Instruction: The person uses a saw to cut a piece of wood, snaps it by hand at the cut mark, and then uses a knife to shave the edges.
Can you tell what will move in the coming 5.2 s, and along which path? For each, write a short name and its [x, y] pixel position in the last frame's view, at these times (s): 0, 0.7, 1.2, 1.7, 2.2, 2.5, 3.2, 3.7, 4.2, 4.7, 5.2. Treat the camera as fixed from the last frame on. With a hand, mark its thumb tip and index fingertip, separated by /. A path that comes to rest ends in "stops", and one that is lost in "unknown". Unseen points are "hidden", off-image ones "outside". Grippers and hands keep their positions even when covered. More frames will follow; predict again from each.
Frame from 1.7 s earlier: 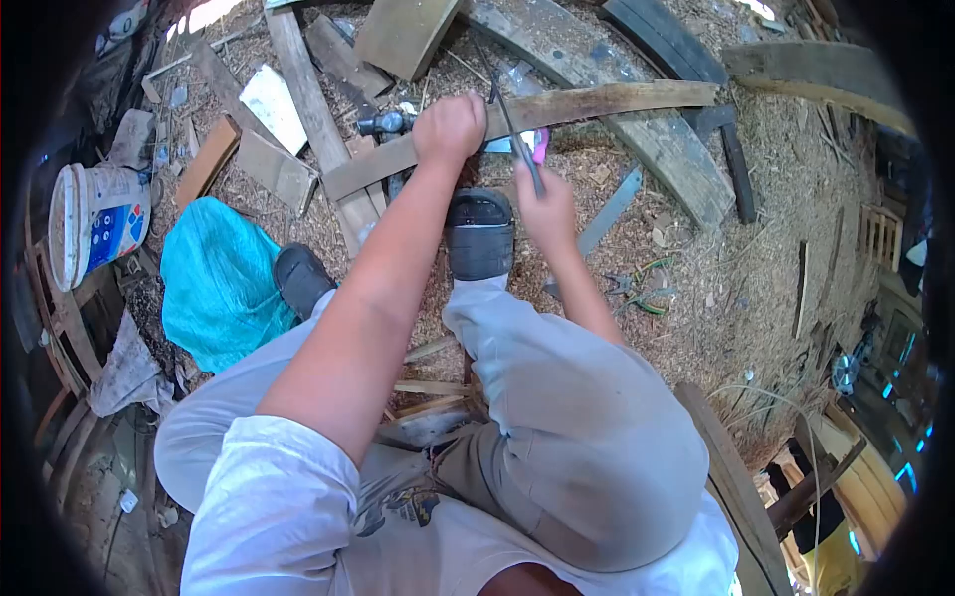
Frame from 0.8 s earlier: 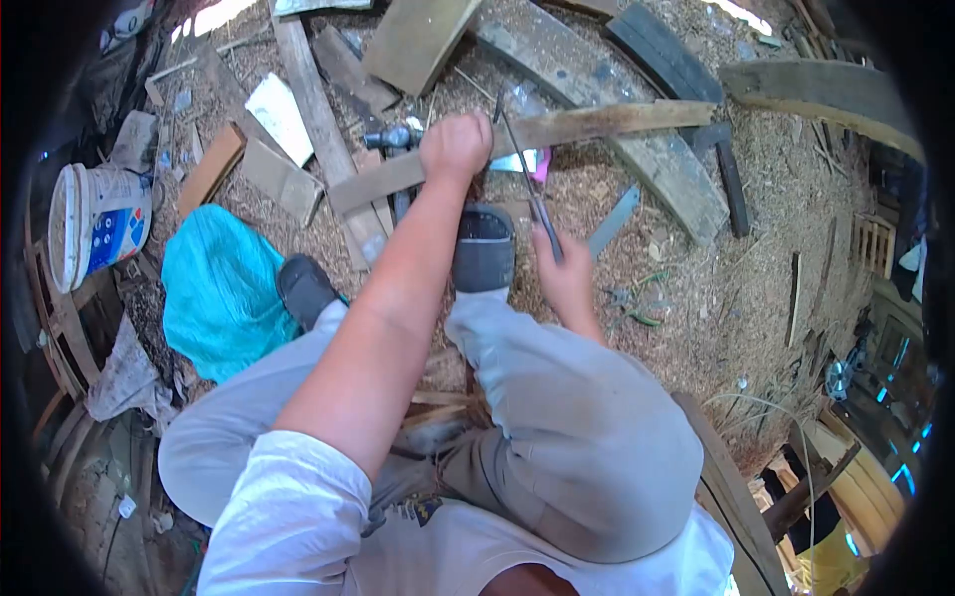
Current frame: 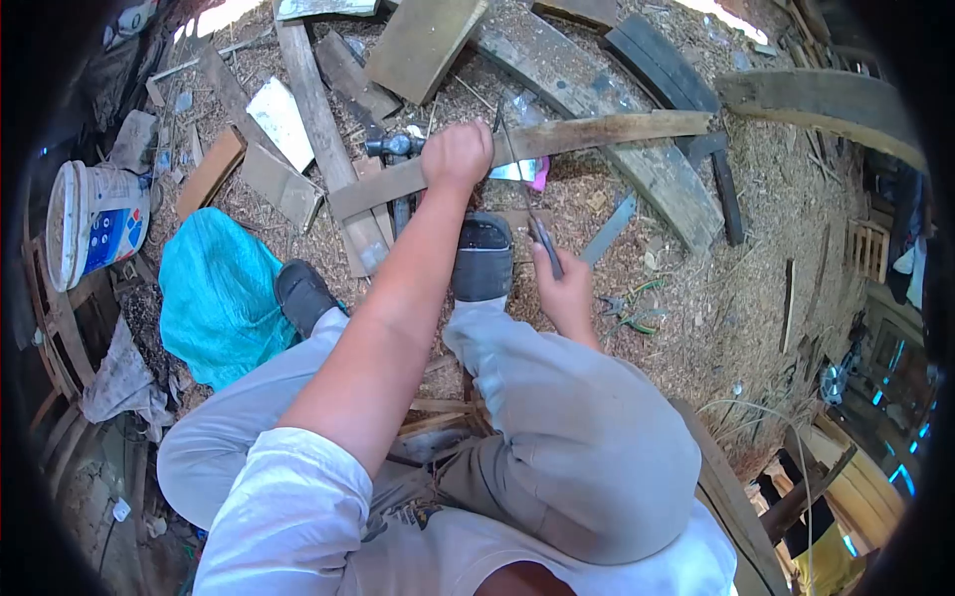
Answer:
narrow hand saw with a dark handle: [527, 197] [528, 185] [526, 179] [513, 139] [535, 202] [530, 183] [525, 175] [533, 198] [517, 150] [586, 180] [601, 174]
left hand: [480, 114]/[469, 138] [482, 115]/[469, 140] [482, 114]/[468, 138] [483, 116]/[471, 139] [481, 109]/[467, 131] [482, 115]/[469, 138] [484, 117]/[469, 140] [482, 113]/[468, 139] [479, 111]/[470, 132] [494, 136]/[476, 118] [483, 153]/[474, 135]
right hand: [531, 238]/[535, 257] [534, 223]/[537, 247] [534, 211]/[536, 231] [523, 187]/[522, 201] [536, 225]/[533, 240] [534, 218]/[533, 230] [530, 218]/[531, 232] [540, 226]/[540, 249] [531, 203]/[534, 228] [594, 246]/[585, 274] [603, 245]/[590, 269]

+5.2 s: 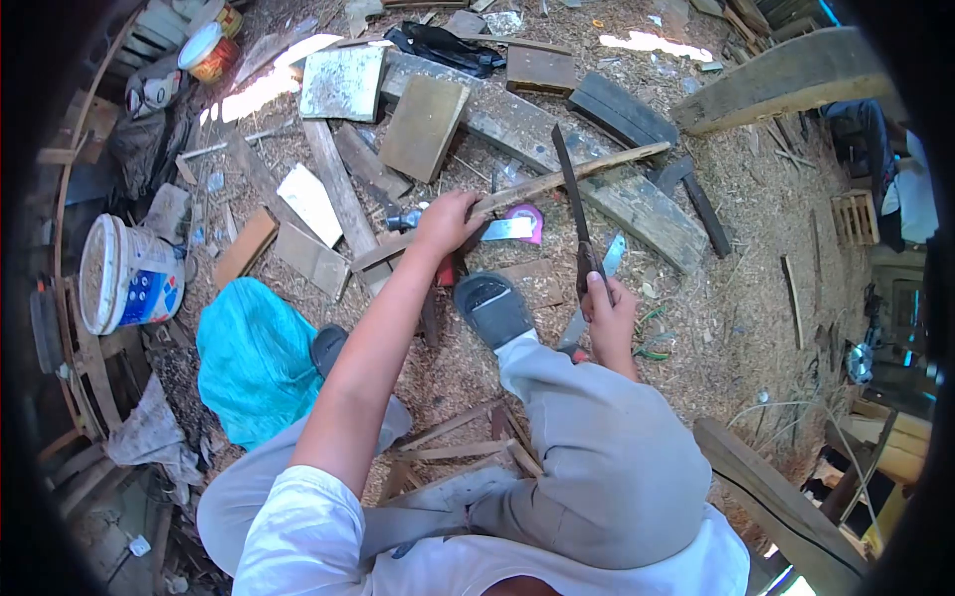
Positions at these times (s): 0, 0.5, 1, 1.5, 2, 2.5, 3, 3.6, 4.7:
long wooden slat with a splintered end: [504, 198] [508, 178] [513, 171] [492, 162] [474, 201] [482, 211] [485, 249] [499, 272] [517, 196]
narrow hand saw with a dark handle: [577, 212] [549, 196] [607, 211] [624, 206] [615, 216] [615, 216] [615, 216] [615, 216] [608, 226]
left hand: [484, 216]/[475, 202] [483, 202]/[468, 170] [486, 205]/[467, 175] [459, 208]/[444, 179] [436, 225]/[451, 178] [434, 215]/[443, 182] [436, 250]/[444, 219] [471, 251]/[454, 253] [498, 212]/[469, 220]
right hand: [591, 269]/[585, 293] [562, 251]/[562, 274] [574, 259]/[582, 271] [572, 241]/[602, 218] [519, 212]/[523, 178] [523, 216]/[527, 182] [497, 247]/[527, 243] [518, 244]/[542, 258] [555, 289]/[563, 271]

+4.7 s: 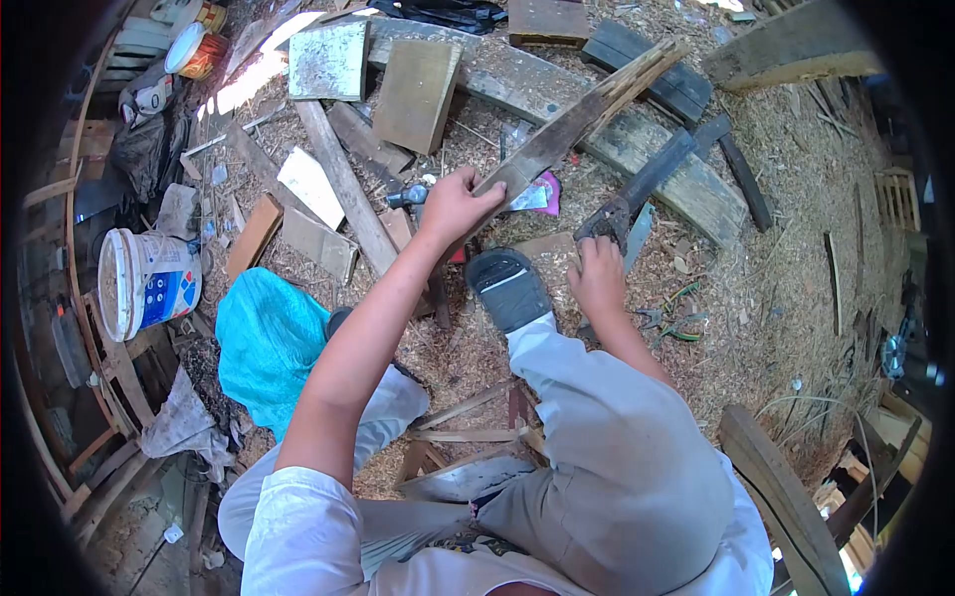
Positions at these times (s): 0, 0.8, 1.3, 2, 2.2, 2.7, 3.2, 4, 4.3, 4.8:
narrow hand saw with a dark handle: [634, 194] [663, 208] [532, 179] [532, 209] [534, 192] [527, 189] [525, 185] [535, 202] [538, 207] [510, 164]
left hand: [503, 185]/[473, 194] [505, 181]/[479, 163] [483, 152]/[478, 174] stops
right hand: [575, 265]/[584, 245] [630, 249]/[640, 252] [559, 240]/[554, 239] [555, 258]/[562, 266] [553, 252]/[563, 260] [546, 236]/[553, 215] [546, 235]/[542, 206] [554, 243]/[550, 219] [555, 248]/[553, 224] [542, 219]/[537, 196]

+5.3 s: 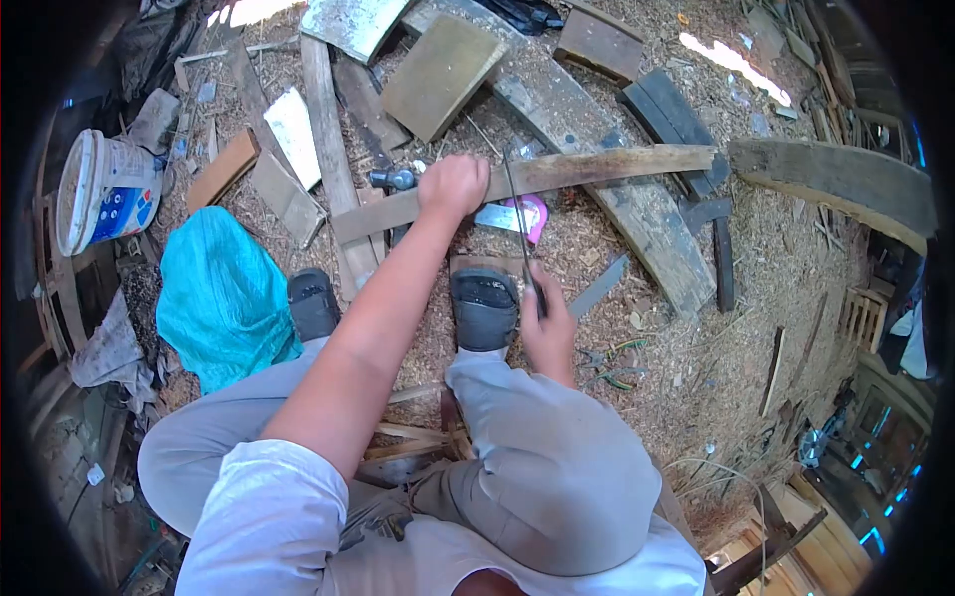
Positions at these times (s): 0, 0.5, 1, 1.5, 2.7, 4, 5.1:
long wooden slat with a splintered end: [522, 176] [527, 186] [524, 181] [523, 179] [526, 181] [526, 191] [516, 146]
narrow hand saw with a dark handle: [522, 235] [516, 201] [511, 184] [523, 241] [525, 239] [523, 228] [622, 267]
left hand: [480, 152]/[468, 171] [481, 158]/[470, 176] [481, 159]/[470, 176] [482, 156]/[471, 175] [481, 156]/[469, 173] [485, 161]/[473, 180] [477, 148]/[458, 148]
right hand: [533, 271]/[536, 248] [525, 256]/[529, 234] [523, 246]/[526, 224] [528, 279]/[534, 257] [523, 267]/[528, 246] [523, 280]/[528, 258] [601, 324]/[616, 303]

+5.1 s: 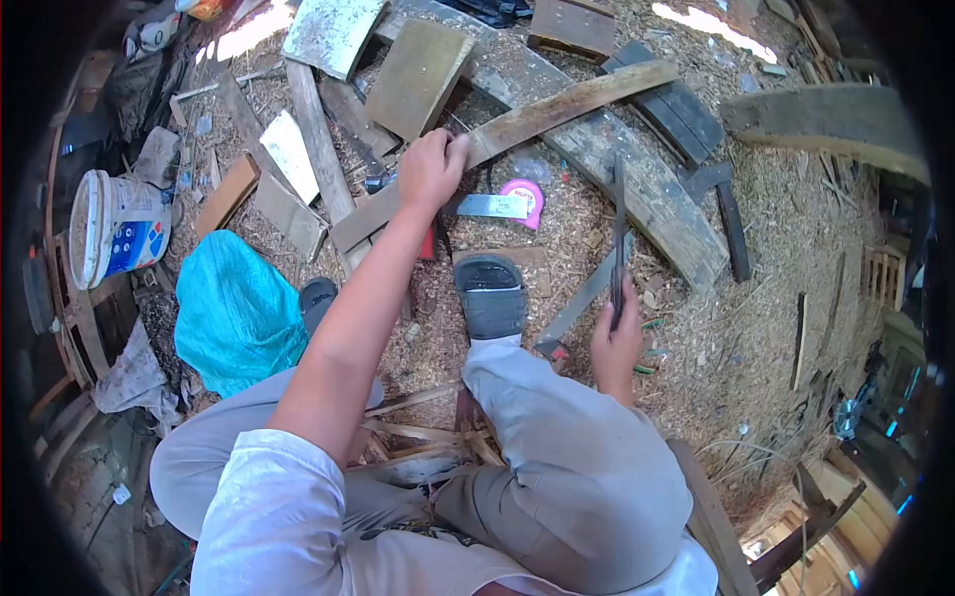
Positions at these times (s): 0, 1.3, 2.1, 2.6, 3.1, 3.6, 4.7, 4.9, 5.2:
long wooden slat with a splintered end: [500, 134] [265, 472] [309, 266] [373, 240] [344, 302] [348, 326] [451, 203] [478, 206] [528, 199]
narrow hand saw with a dark handle: [619, 238] [562, 271] [562, 271] [562, 271] [562, 271] [562, 271] [562, 271] [579, 263] [584, 252]
left hand: [461, 141]/[445, 145] [199, 482]/[169, 440] [261, 293]/[246, 269] [321, 264]/[306, 263] [287, 318]/[267, 311] [291, 343]/[268, 322] [344, 264]/[338, 232] [357, 261]/[358, 226] [431, 232]/[431, 204]
right hand: [609, 303]/[621, 280] [351, 496]/[510, 433] [388, 283]/[401, 238] [400, 236]/[452, 216] [398, 301]/[445, 278] [412, 336]/[460, 301] [528, 245]/[542, 209] [551, 313]/[566, 295] [560, 318]/[569, 298]

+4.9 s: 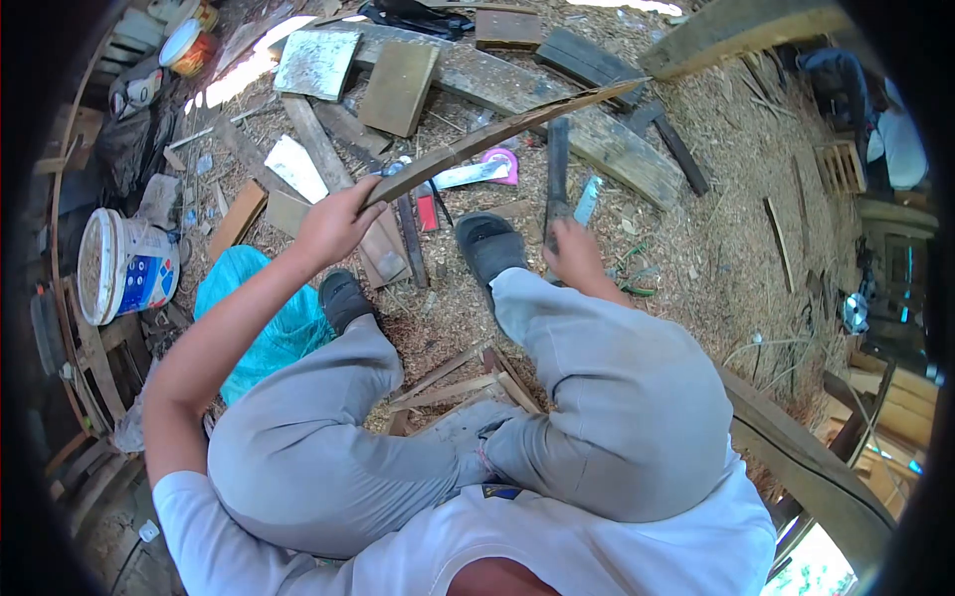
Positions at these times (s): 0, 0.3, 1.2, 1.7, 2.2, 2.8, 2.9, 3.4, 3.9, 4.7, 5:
long wooden slat with a splintered end: [470, 145] [504, 144] [511, 128] [498, 135] stops
narrow hand saw with a dark handle: [557, 194] [559, 191] [614, 154] [507, 137] [500, 142] [498, 146] [498, 146] [504, 157] [508, 169] [502, 152] [493, 140]
left hand: [384, 202]/[380, 178] [436, 180]/[432, 162] [482, 157]/[469, 141] [471, 163]/[456, 152] [479, 159]/[461, 156] stops
right hand: [546, 242]/[554, 223] [555, 252]/[557, 232] [617, 212]/[629, 205] [529, 188]/[538, 185] [526, 187]/[533, 188] [526, 190]/[528, 191] [525, 190]/[527, 190] [534, 202]/[537, 208] [535, 213]/[544, 222] [531, 195]/[542, 207] [526, 179]/[535, 191]

